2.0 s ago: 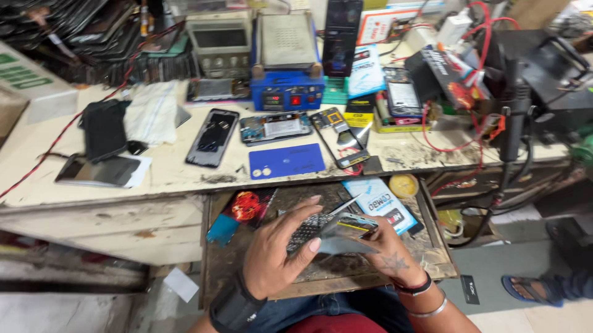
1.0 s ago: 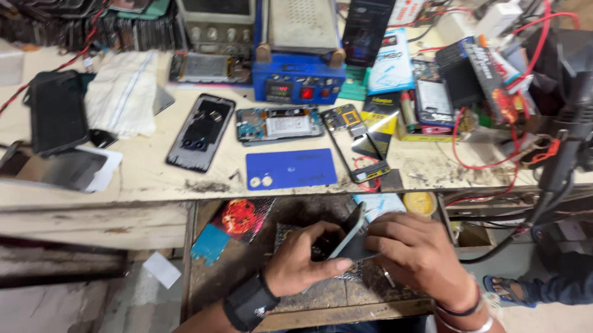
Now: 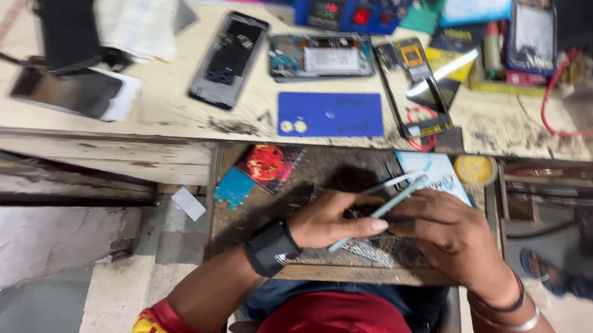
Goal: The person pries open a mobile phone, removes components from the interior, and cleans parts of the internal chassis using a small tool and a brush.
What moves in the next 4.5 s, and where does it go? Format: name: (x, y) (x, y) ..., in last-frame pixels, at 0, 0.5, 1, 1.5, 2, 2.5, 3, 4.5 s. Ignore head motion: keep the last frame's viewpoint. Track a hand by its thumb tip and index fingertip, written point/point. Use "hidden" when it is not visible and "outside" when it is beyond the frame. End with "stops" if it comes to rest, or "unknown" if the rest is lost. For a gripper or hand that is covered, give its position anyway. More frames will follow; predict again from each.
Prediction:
opened smartphone with exposed battery: (378, 202) (368, 194) (358, 176) (358, 169) (370, 190) (370, 196) (381, 226) (358, 215)
grey-blue phone back cover: (378, 215) (376, 238) (412, 251) (482, 256) hidden hidden hidden hidden
left hand: (379, 230)/(388, 208) (367, 203)/(377, 212) (351, 189)/(371, 184) (350, 189)/(376, 176) (368, 205)/(391, 198) (366, 204)/(390, 204) (356, 186)/(365, 175) (331, 238)/(342, 184)
right hand: (411, 239)/(397, 228) (404, 245)/(401, 234) (415, 243)/(415, 240) (494, 245)/(501, 239) outside (498, 74)/(507, 56) (430, 218)/(422, 211) (384, 247)/(400, 193)

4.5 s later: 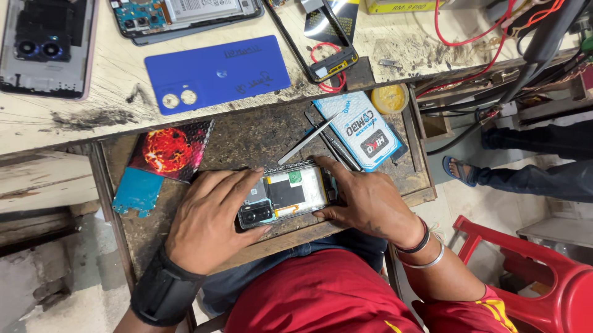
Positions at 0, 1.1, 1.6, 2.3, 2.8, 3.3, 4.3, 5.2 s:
opened smartphone with exposed battery: (285, 194) (288, 212) (288, 206) (292, 206) (292, 209) (286, 207) (288, 194) (285, 188)
left hand: (264, 229)/(257, 168) (263, 242)/(257, 170) (260, 232)/(254, 169) (262, 230)/(256, 168) (266, 240)/(262, 172) (259, 247)/(251, 187) (265, 233)/(252, 172) (261, 225)/(250, 168)
right hand: (320, 216)/(320, 157) (321, 236)/(323, 169) (331, 234)/(331, 167) (337, 229)/(335, 165) (331, 227)/(334, 163) (317, 224)/(315, 163) (336, 205)/(343, 176) (346, 152)/(340, 140)

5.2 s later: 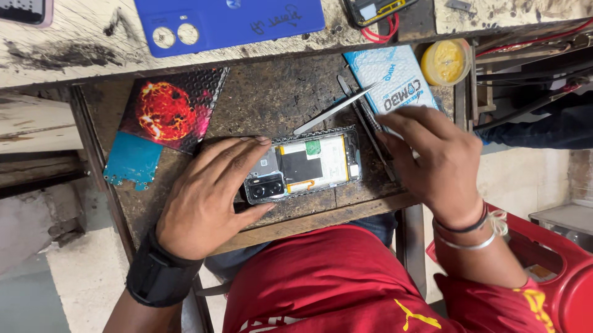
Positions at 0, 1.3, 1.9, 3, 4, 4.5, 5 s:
opened smartphone with exposed battery: (302, 167) (299, 167) (302, 174) (292, 175) (296, 170) (306, 167) (298, 165)
left hand: (269, 206)/(264, 139) (266, 206)/(262, 140) (268, 211)/(263, 144) (257, 169)/(247, 116) (260, 196)/(256, 126) (277, 204)/(267, 130) (275, 204)/(256, 129)
right hand: (384, 134)/(380, 118) outside/(371, 310) (410, 300)/(414, 272) (342, 219)/(348, 155) (346, 200)/(351, 132) (339, 194)/(342, 130) (334, 190)/(339, 125)

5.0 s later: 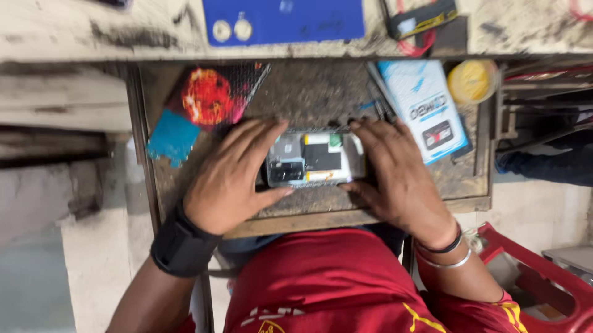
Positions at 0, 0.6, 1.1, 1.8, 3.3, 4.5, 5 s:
left hand: (288, 194)/(280, 120) (290, 178)/(277, 121) (268, 133)/(275, 121) (266, 135)/(276, 120) (270, 136)/(279, 119) (264, 135)/(267, 131) (276, 135)/(270, 123)

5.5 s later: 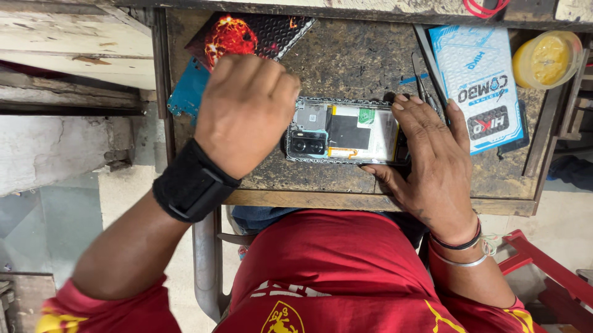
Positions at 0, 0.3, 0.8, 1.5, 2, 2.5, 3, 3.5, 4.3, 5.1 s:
opened smartphone with exposed battery: (344, 132) (343, 129) (344, 131) (348, 137) (348, 140) (354, 146) (345, 136) stops
black bubble pouch with red fireball print: (241, 39) (241, 39) (241, 39) (241, 39) (241, 39) (241, 39) (241, 39) (256, 42) (256, 48) (256, 48)
teal circuit board: (189, 90) (189, 90) (189, 90) (189, 90) (189, 90) (189, 90) (189, 90) (188, 78) (190, 59) (190, 59)
left hand: (289, 91)/(283, 90) (297, 110)/(296, 85) (318, 163)/(319, 90) (316, 163)/(328, 97) (319, 168)/(331, 97) (315, 154)/(321, 124) (303, 135)/(298, 126) (294, 106)/(281, 62) (285, 95)/(282, 87) (288, 103)/(282, 97)
right hand: (362, 166)/(396, 106) (361, 164)/(396, 104) (375, 166)/(408, 112) (544, 96)/(564, 77) outside (469, 136)/(478, 124) (447, 175)/(454, 172) (454, 162)/(459, 154) (557, 96)/(589, 90) outside

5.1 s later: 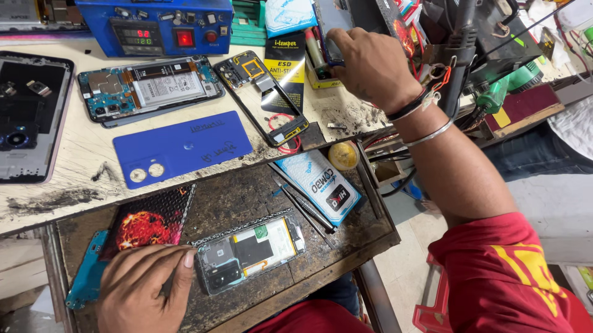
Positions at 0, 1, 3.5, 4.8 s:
opened smartphone with exposed battery: (248, 253) (248, 253) (240, 250) (233, 244)
left hand: (191, 254)/(183, 251) (191, 249)/(184, 246) (224, 296)/(199, 233) (219, 290)/(172, 218)
right hand: (330, 71)/(335, 35) (357, 48)/(347, 33) (357, 71)/(355, 68) (278, 216)/(255, 212)

